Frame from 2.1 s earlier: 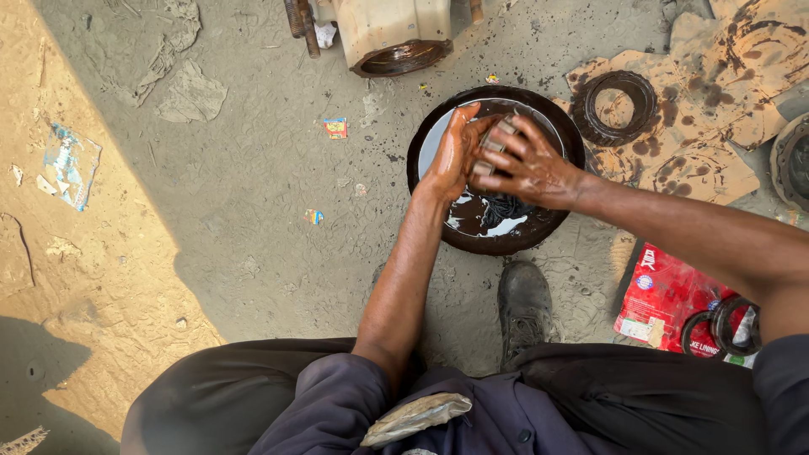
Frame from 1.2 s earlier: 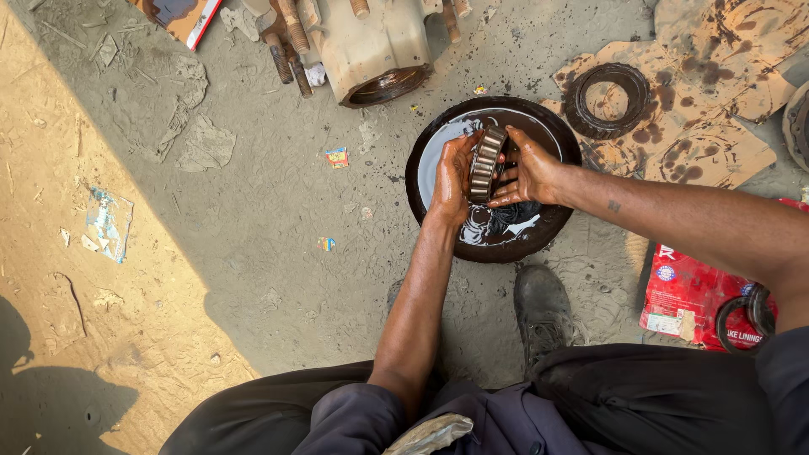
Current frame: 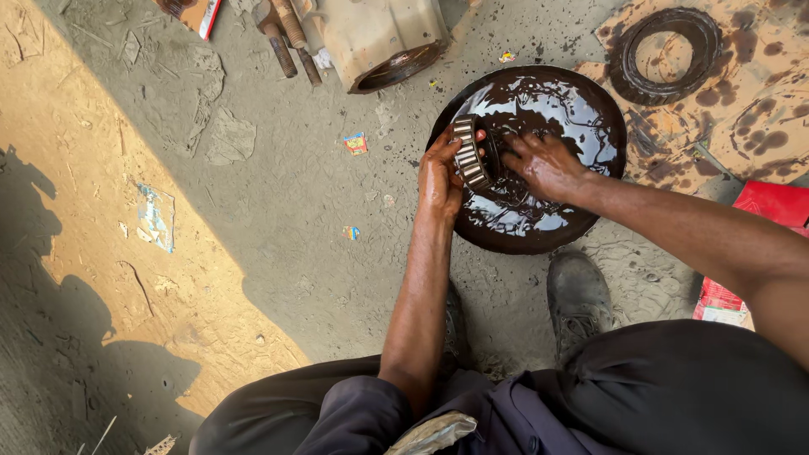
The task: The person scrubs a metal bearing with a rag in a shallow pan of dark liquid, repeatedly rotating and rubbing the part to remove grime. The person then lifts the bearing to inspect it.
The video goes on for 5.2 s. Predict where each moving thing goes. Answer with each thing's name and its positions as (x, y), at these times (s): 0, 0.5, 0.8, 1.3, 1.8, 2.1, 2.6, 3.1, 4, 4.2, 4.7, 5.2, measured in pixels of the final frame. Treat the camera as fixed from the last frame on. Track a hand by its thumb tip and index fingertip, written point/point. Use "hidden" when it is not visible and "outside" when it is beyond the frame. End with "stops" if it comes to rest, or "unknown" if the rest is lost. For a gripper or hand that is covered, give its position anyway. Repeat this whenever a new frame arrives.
metal tapered roller bearing: (475, 154) (478, 156) (478, 158) (495, 159) (495, 173) (505, 180) (498, 161) (521, 162) (506, 160) (510, 166) (508, 167) (517, 157)
black soaked rag: (518, 177) (531, 150) (490, 153) (537, 178) (518, 158) (528, 135) (549, 216) stops
left hand: (459, 141)/(460, 123) (462, 139)/(467, 124) (472, 147)/(476, 130) (454, 145)/(474, 138) (465, 143)/(480, 151) (483, 144)/(497, 157) (459, 129)/(470, 143) (481, 142)/(508, 136) (477, 134)/(507, 130) (486, 134)/(514, 131) (474, 128)/(514, 133) (489, 131)/(517, 128)
right hand: (529, 178)/(503, 148) (519, 154)/(520, 137) (482, 162)/(493, 127) (537, 197)/(535, 161) (507, 167)/(502, 134) (513, 137)/(520, 128) (532, 177)/(540, 163) (504, 164)/(533, 126) (532, 128)/(511, 152) (528, 130)/(514, 143) (505, 205)/(512, 136) (548, 118)/(507, 151)

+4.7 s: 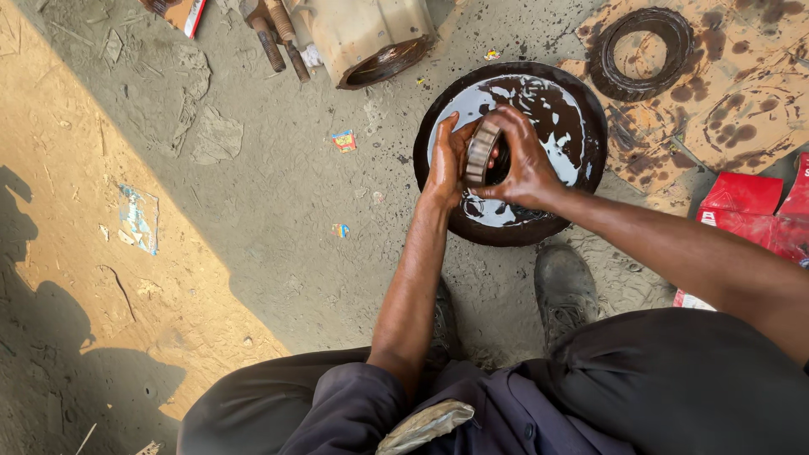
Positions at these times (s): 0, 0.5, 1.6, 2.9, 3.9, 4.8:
metal tapered roller bearing: (487, 152) (495, 143) (501, 124) (529, 82) (492, 78) (479, 89)
left hand: (453, 112)/(492, 120) (468, 116)/(495, 115) (491, 115)/(495, 93) (496, 69)/(513, 37) (523, 76)/(442, 40) (445, 83)/(421, 46)
right hand: (484, 188)/(490, 120) (524, 104)/(486, 139) (504, 114)/(511, 94) (529, 80)/(528, 12) (509, 19)/(473, 9) (487, 117)/(460, 18)

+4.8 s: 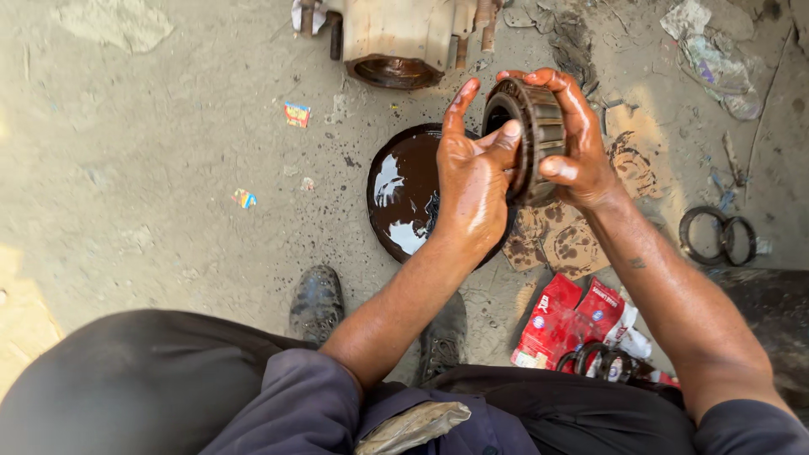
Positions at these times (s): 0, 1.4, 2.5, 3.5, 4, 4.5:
metal tapered roller bearing: (525, 140) (515, 139) (512, 130) (520, 144) (535, 140) (547, 114)
left hand: (512, 119)/(475, 74) (492, 108)/(478, 72) (499, 105)/(490, 75) (527, 143)/(517, 100) (542, 140)/(529, 95) (552, 99)/(540, 56)
right hand: (542, 165)/(534, 83) (489, 210)/(572, 65) (565, 125)/(572, 85) (572, 143)/(586, 104) (583, 126)/(603, 80) (617, 100)/(619, 73)

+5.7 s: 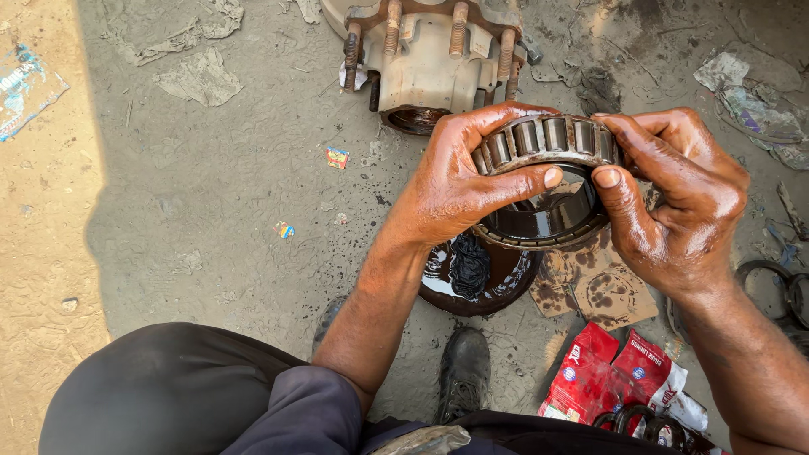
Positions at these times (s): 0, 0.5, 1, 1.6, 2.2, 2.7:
metal tapered roller bearing: (546, 181) (545, 182) (533, 156) (530, 162) (460, 148) hidden
left hand: (558, 176)/(559, 133) (558, 203)/(559, 150) (531, 149)/(523, 108) (527, 157)/(525, 112) (467, 146)/(449, 127) unknown
right hand: (592, 160)/(606, 119) (572, 185)/(595, 129) (594, 157)/(607, 120) (583, 158)/(597, 128) (544, 191)/(546, 167) (505, 224)/(502, 207)

